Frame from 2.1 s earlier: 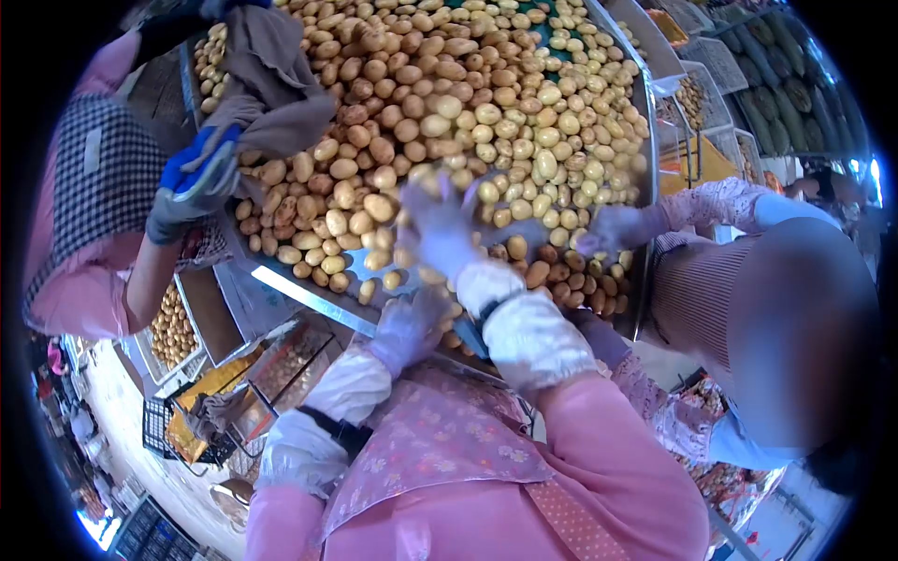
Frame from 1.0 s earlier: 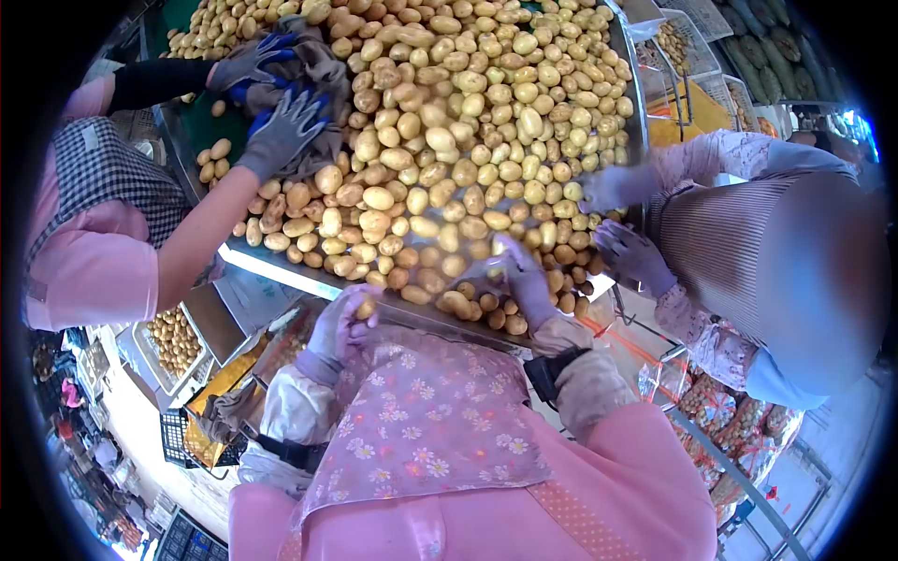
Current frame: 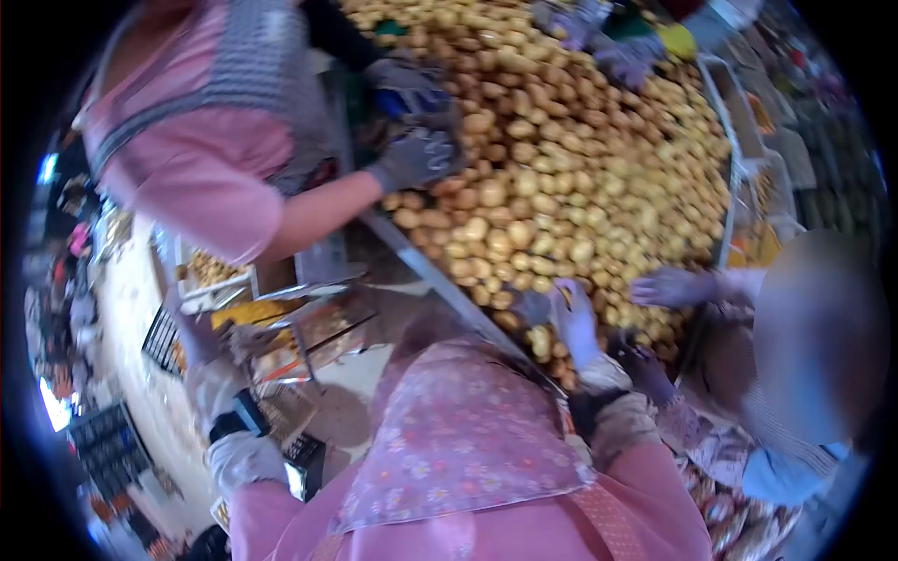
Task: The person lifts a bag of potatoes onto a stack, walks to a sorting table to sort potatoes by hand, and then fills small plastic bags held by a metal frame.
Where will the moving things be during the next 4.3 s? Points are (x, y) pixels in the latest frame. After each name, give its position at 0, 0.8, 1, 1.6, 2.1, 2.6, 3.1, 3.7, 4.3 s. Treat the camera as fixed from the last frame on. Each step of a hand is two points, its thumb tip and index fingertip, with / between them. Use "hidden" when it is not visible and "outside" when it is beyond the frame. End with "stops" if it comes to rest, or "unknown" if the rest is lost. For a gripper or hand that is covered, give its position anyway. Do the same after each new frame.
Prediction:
handful of yellow potatoes: hidden hidden hidden (532, 297) (477, 309) (469, 286) (462, 266) (385, 332) (355, 350)
left hand: (186, 299)/(200, 297) (516, 262)/(528, 241) (510, 285)/(521, 263) (503, 274)/(508, 275) (492, 272)/(508, 276) (528, 258)/(516, 241) (477, 260)/(478, 259) (381, 303)/(392, 303) (340, 323)/(359, 324)
right hand: (553, 291)/(558, 283) (569, 244)/(566, 239) (580, 271)/(577, 263) (546, 290)/(545, 278) (523, 275)/(528, 251) (544, 214)/(541, 204) (529, 246)/(520, 231) (506, 247)/(504, 238) (462, 283)/(458, 264)

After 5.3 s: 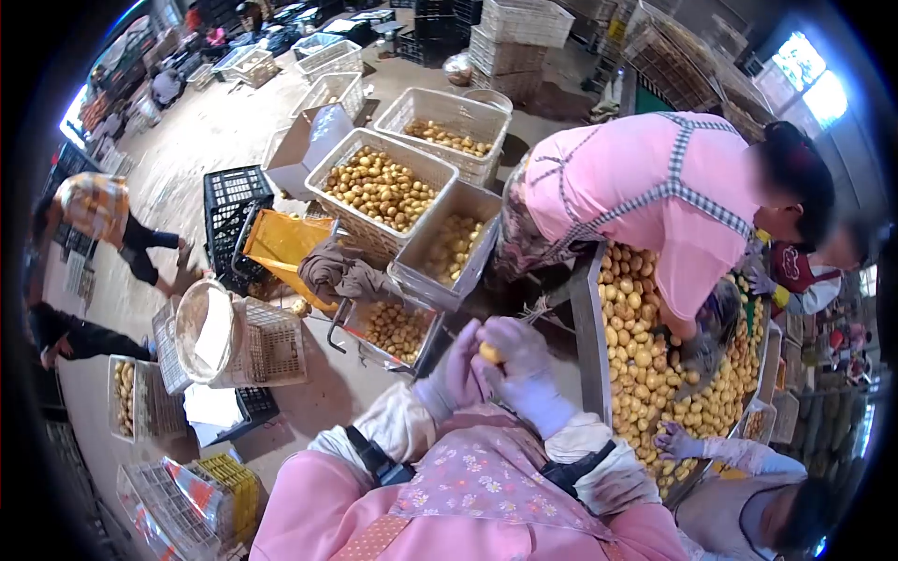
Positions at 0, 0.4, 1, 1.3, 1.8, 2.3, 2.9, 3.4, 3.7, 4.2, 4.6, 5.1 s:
handful of yellow potatoes: (490, 352) (496, 371) hidden hidden hidden hidden hidden hidden hidden hidden hidden hidden
small yellow potato: hidden hidden hidden hidden hidden hidden hidden (610, 438) (489, 307) hidden hidden hidden
left hand: (476, 316)/(507, 324) (493, 332)/(515, 352) (527, 336)/(531, 336) (628, 404)/(639, 390) (633, 406)/(628, 406) (623, 408)/(620, 411) (630, 411)/(629, 418) (625, 425)/(624, 424) (501, 289)/(508, 288) (605, 376)/(599, 375) (631, 426)/(624, 429) (433, 209)/(428, 216)
right hand: (483, 359)/(493, 325) (508, 392)/(521, 354) (619, 450)/(627, 434) (642, 451)/(648, 446) (662, 418)/(663, 418) (649, 429)/(650, 422) (656, 427)/(656, 419) (633, 420)/(628, 413) (637, 454)/(639, 444) (656, 444)/(666, 442) (649, 434)/(647, 429) (666, 442)/(668, 435)

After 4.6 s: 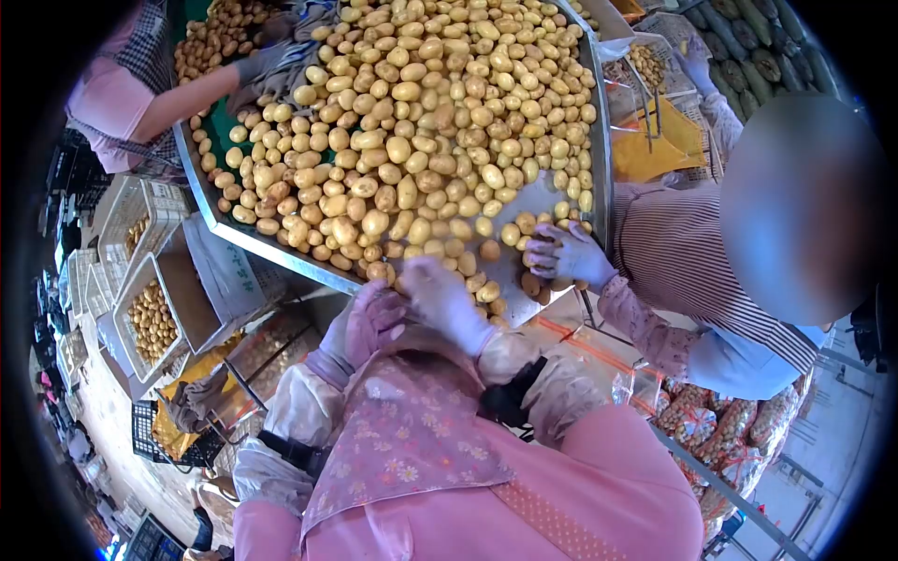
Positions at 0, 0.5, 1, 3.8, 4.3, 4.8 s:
left hand: (376, 288)/(389, 287) (132, 361)/(142, 355) (392, 259)/(389, 228) (332, 243)/(327, 212) (375, 280)/(374, 263) (366, 223)/(365, 205)
right hand: (409, 271)/(410, 259) (481, 224)/(480, 209) (470, 266)/(466, 236) (437, 260)/(441, 249) (446, 242)/(447, 214) (391, 167)/(385, 153)

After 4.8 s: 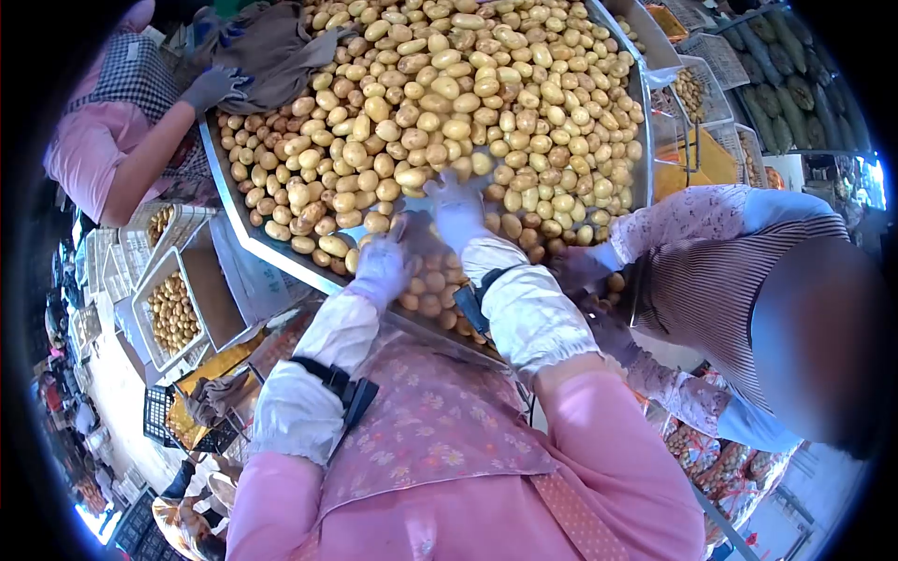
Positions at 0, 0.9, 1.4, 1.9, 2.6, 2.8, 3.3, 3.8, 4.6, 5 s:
small yellow potato: hidden (407, 250) (141, 350) hidden hidden hidden hidden hidden hidden hidden
small yellow potato: hidden hidden hidden hidden hidden (442, 313) (392, 271) (350, 235) (163, 324) hidden
left hand: (407, 254)/(406, 234) (375, 265)/(394, 254) (143, 364)/(152, 353) (301, 223)/(289, 200) (390, 248)/(394, 253) (434, 266)/(448, 276) (366, 275)/(379, 272) (339, 246)/(345, 223) (171, 310)/(162, 301) (277, 276)/(277, 254)
right hand: (436, 199)/(431, 183) (395, 263)/(404, 225) (489, 265)/(492, 244) (460, 176)/(460, 156) (508, 306)/(509, 279) (442, 317)/(448, 277) (452, 227)/(453, 218) (433, 230)/(431, 209) (377, 205)/(370, 198) (404, 234)/(392, 222)

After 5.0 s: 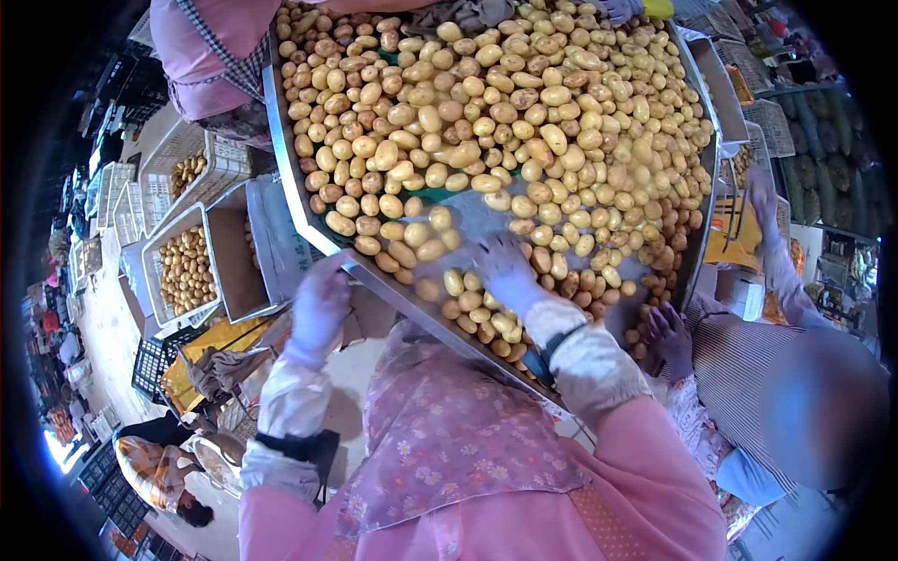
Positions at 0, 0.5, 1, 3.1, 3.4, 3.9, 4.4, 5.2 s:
left hand: (342, 279)/(345, 255) (482, 283)/(489, 271) (410, 314)/(428, 323) (256, 384)/(265, 374) (306, 338)/(287, 322) (511, 268)/(511, 233) (509, 338)/(524, 312) (456, 311)/(453, 280)
right hand: (480, 260)/(471, 245) (552, 282)/(556, 271) (544, 264)/(548, 252) (555, 333)/(554, 318) (524, 336)/(524, 317) (583, 186)/(598, 163) (552, 361)/(559, 334) (585, 339)/(586, 329)

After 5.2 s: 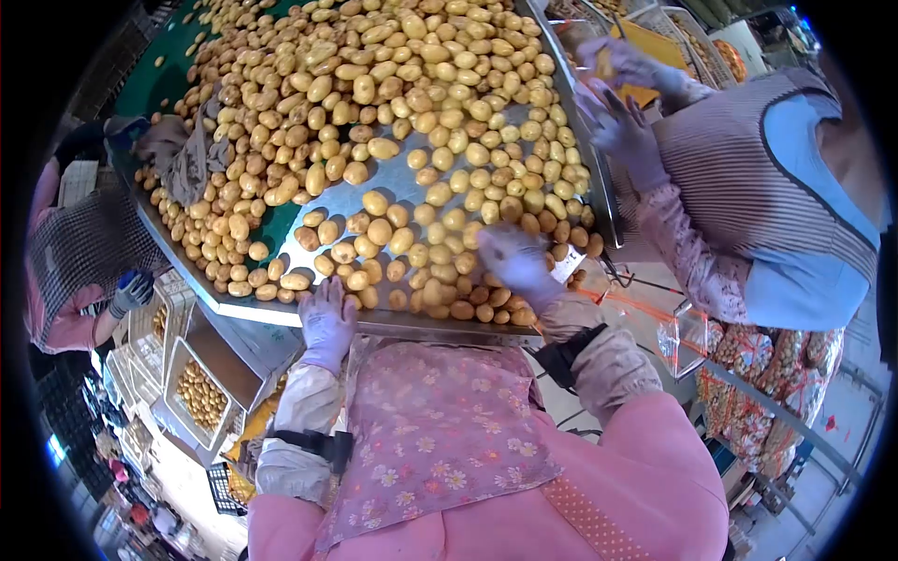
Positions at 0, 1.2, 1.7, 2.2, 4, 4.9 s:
left hand: (352, 300)/(336, 275) (397, 309)/(403, 282) (373, 290)/(377, 268) (396, 284)/(398, 265) (204, 412)/(205, 398) (297, 301)/(309, 303)
right hand: (481, 251)/(479, 241) (483, 314)/(475, 287) (418, 225)/(413, 213) (390, 172)/(383, 161) (361, 339)/(354, 313) (436, 311)/(410, 303)

